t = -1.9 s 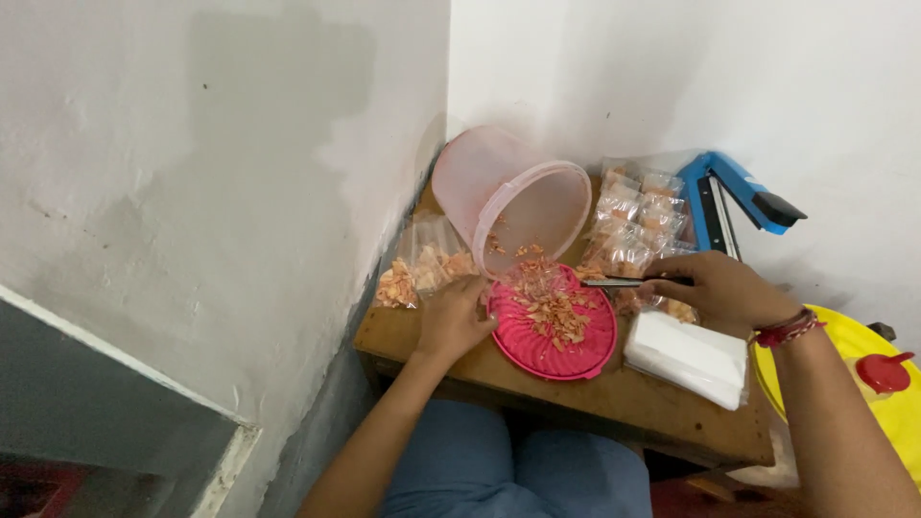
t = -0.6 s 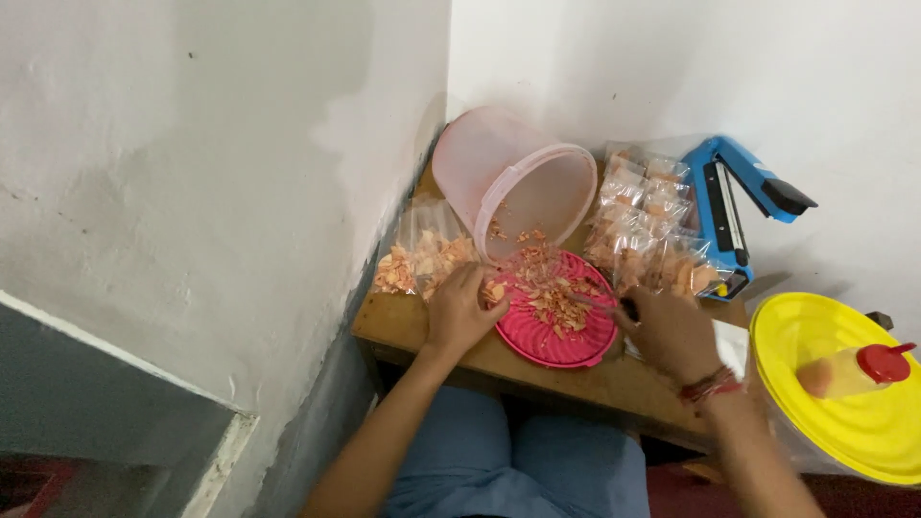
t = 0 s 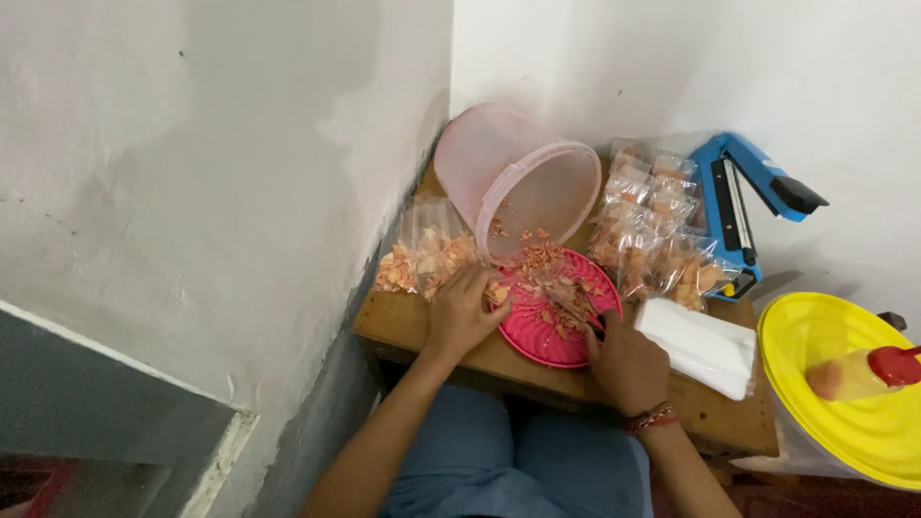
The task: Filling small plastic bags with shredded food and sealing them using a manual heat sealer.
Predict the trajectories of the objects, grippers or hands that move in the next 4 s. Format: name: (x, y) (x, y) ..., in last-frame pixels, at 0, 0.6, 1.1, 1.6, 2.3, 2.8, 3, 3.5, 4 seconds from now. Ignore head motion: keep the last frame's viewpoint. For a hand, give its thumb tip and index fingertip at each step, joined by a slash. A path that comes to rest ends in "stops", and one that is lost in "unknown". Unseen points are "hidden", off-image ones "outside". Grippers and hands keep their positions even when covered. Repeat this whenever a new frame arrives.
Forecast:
metal tongs with black handle: (587, 318) (584, 314) (587, 308) (630, 285) (619, 261) (624, 323) (599, 339) (563, 322) (563, 319)
left hand: (511, 296)/(500, 282) (512, 298)/(500, 284) (509, 303)/(493, 288) (493, 308)/(484, 284) (527, 313)/(517, 276) (519, 298)/(499, 281) (516, 299)/(500, 281) stops
right hand: (585, 331)/(606, 328) (583, 325)/(599, 325) (594, 317)/(600, 312) (635, 291)/(635, 284) (631, 273)/(648, 274) (629, 338)/(652, 349) (601, 351)/(619, 371) (560, 338)/(583, 342) (558, 338)/(579, 339)

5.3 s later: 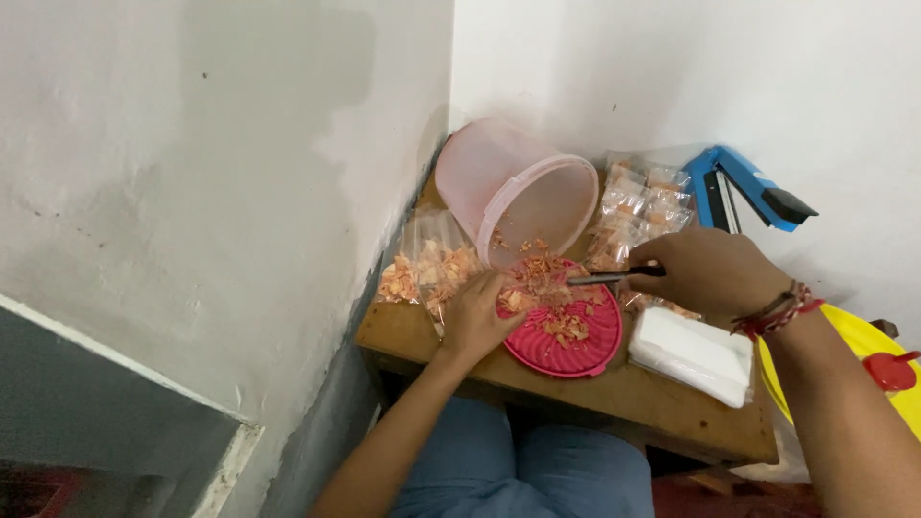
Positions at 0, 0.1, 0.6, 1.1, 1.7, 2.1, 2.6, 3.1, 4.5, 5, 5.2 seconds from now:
metal tongs with black handle: (614, 275) (607, 270) (630, 278) (589, 273) (619, 263) (633, 265) (607, 276) (594, 277) (585, 299) (582, 298) (615, 318)
small clear plastic bag of shredded food: (530, 292) (530, 290) (519, 281) (516, 267) (519, 232) (494, 165) (481, 160) (474, 275) (481, 285) stops
translucent pink plastic bucket: (515, 194) (515, 194) (515, 194) (519, 191) (536, 190) (531, 155) (522, 159) stops
left hand: (529, 310)/(514, 289) (530, 309)/(517, 289) (516, 296)/(506, 279) (520, 285)/(504, 248) (529, 252)/(508, 204) (513, 193)/(482, 156) (505, 191)/(492, 168) (483, 289)/(471, 266) (487, 294)/(477, 274) (486, 296)/(479, 278) (487, 297)/(476, 283)
right hand: (625, 278)/(632, 282) (617, 273)/(640, 281) (633, 287)/(650, 295) (585, 276)/(601, 288) (619, 272)/(626, 281) (635, 275)/(640, 282) (607, 280)/(613, 279) (593, 280)/(595, 277) (591, 308)/(601, 306) (583, 302)/(585, 297) (619, 328)/(628, 320)

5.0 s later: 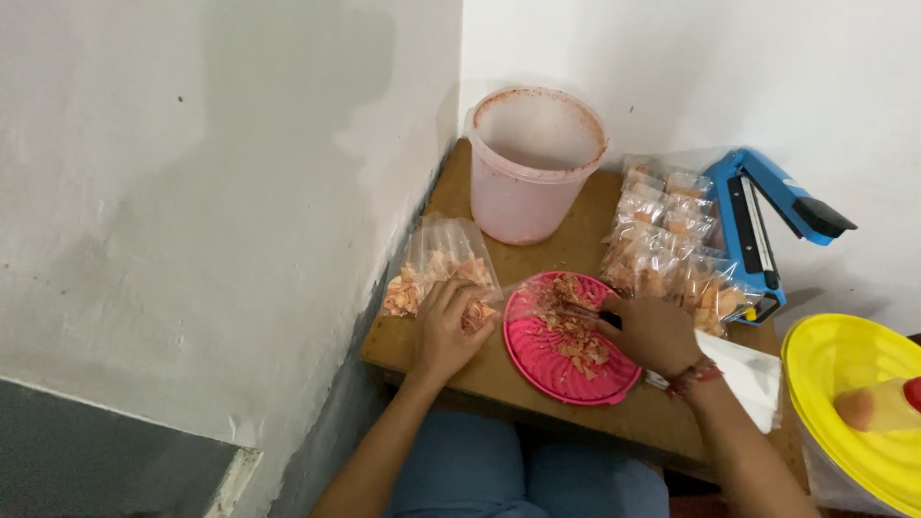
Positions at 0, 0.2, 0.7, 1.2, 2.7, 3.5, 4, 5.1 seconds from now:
metal tongs with black handle: (596, 314) (630, 335) (605, 347) (598, 345) (659, 287) (612, 353) (621, 381) (609, 363)
small clear plastic bag of shredded food: (494, 305) (491, 307) (489, 305) (489, 306) (556, 313) (513, 305) (511, 314) (516, 322)
left hand: (494, 312)/(486, 294) (494, 313)/(483, 299) (499, 318)/(482, 305) (505, 319)/(481, 303) (554, 336)/(545, 316) (529, 339)/(514, 305) (529, 344)/(514, 316) (529, 352)/(517, 322)
right hand: (596, 319)/(599, 312) (635, 347)/(644, 337) (605, 365)/(629, 356) (600, 365)/(617, 356) (670, 291)/(697, 304) (613, 373)/(637, 357) (623, 405)/(648, 384) (609, 386)/(627, 377)

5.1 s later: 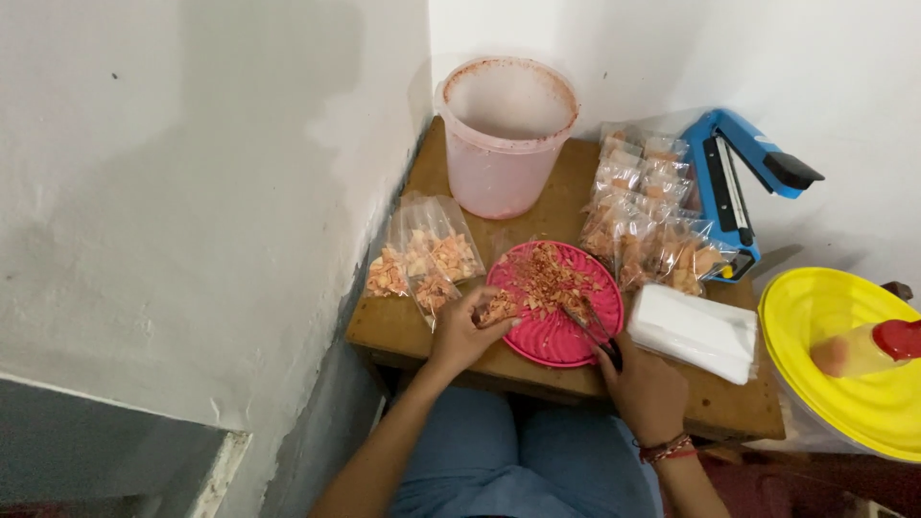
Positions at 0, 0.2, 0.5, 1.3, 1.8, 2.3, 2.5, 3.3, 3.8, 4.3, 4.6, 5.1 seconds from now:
metal tongs with black handle: (594, 329) (591, 330) (593, 327) (621, 255) (615, 257) (615, 265) (615, 272) (596, 302) (581, 311) (579, 314) (574, 314) (579, 308)
small clear plastic bag of shredded food: (501, 295) (502, 294) (499, 292) (530, 283) (532, 287) (536, 288) (536, 288) (492, 270) stops
left hand: (514, 323)/(501, 295) (515, 323)/(501, 295) (516, 321)/(501, 294) (537, 316)/(531, 283) (539, 320)/(532, 288) (542, 321)/(538, 284) (544, 320)/(540, 285) (500, 292)/(487, 270) (500, 294)/(486, 272) (500, 293)/(486, 272) (499, 293)/(487, 275) (503, 294)/(490, 279)
right hand: (595, 351)/(613, 341) (592, 347)/(610, 344) (594, 344)/(609, 333) (622, 266)/(634, 273) (622, 273)/(638, 273) (625, 285)/(644, 274) (624, 293)/(640, 275) (592, 313)/(621, 308) (572, 330)/(604, 325) (577, 334)/(610, 335) (574, 332)/(598, 332) (583, 327)/(599, 322)

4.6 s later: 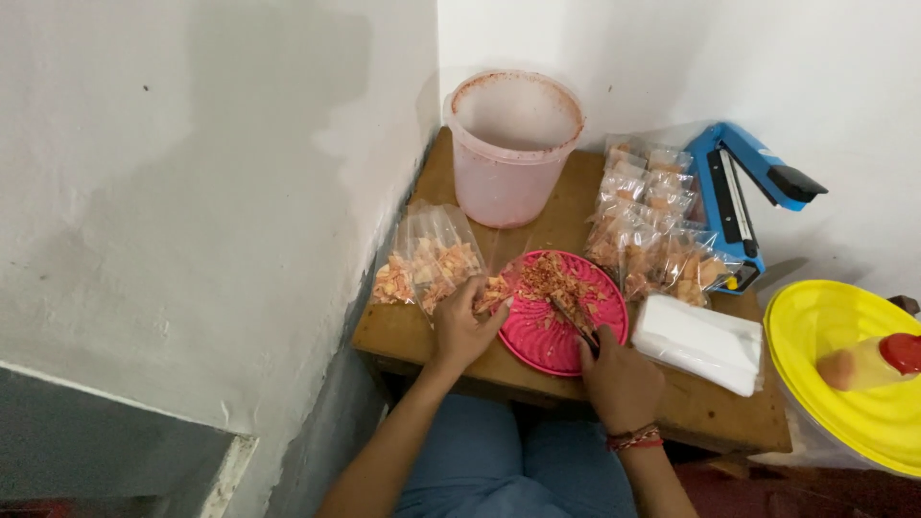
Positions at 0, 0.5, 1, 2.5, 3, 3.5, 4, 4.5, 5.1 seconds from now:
metal tongs with black handle: (578, 324) (583, 318) (634, 284) (616, 302) (577, 307) (572, 309) (611, 286) (627, 257) (603, 320)
small clear plastic bag of shredded food: (498, 283) (499, 285) (521, 291) (509, 280) (502, 280) (507, 280) (526, 281) (540, 282) (512, 273)
left hand: (505, 302)/(493, 284) (509, 303)/(495, 287) (526, 317)/(514, 292) (512, 305)/(503, 282) (512, 304)/(498, 284) (512, 304)/(500, 281) (532, 307)/(522, 280) (551, 309)/(541, 280) (525, 301)/(507, 288)
right hand: (579, 342)/(602, 342) (587, 336)/(603, 331) (637, 288)/(639, 286) (617, 311)/(636, 316) (577, 320)/(599, 320) (572, 323)/(586, 319) (610, 297)/(617, 293) (626, 266)/(640, 278) (607, 335)/(624, 335)

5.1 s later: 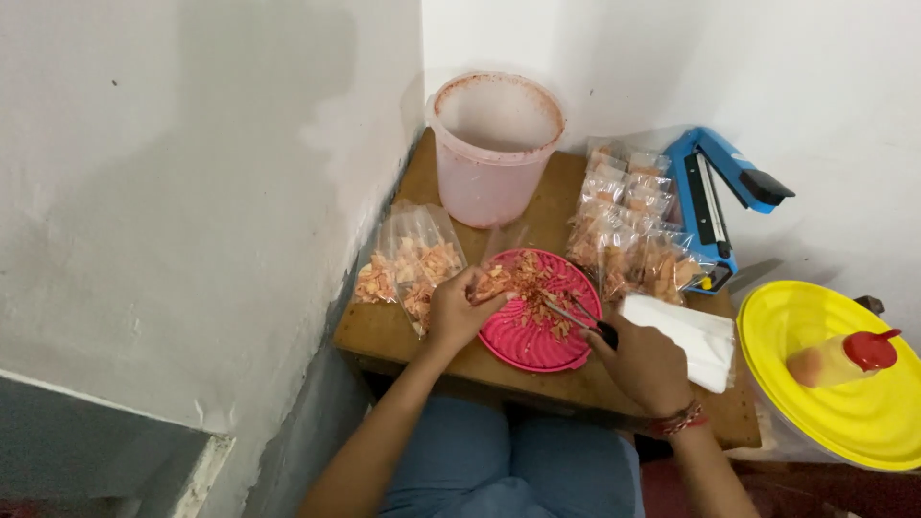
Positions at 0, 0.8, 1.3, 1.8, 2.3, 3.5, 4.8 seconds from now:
metal tongs with black handle: (583, 318) (595, 313) (599, 313) (574, 324) (560, 323) (610, 240) (558, 310)
small clear plastic bag of shredded food: (495, 272) (478, 283) (486, 288) (486, 290) (487, 289) (519, 276) (484, 284)
left hand: (507, 300)/(489, 287) (490, 301)/(472, 288) (498, 306)/(481, 288) (500, 306)/(481, 290) (500, 305)/(482, 290) (527, 305)/(512, 281) (493, 302)/(479, 290)
right hand: (587, 332)/(604, 333) (602, 327)/(617, 316) (604, 325)/(619, 313) (571, 341)/(597, 345) (558, 342)/(579, 338) (616, 253)/(623, 255) (562, 327)/(579, 320)

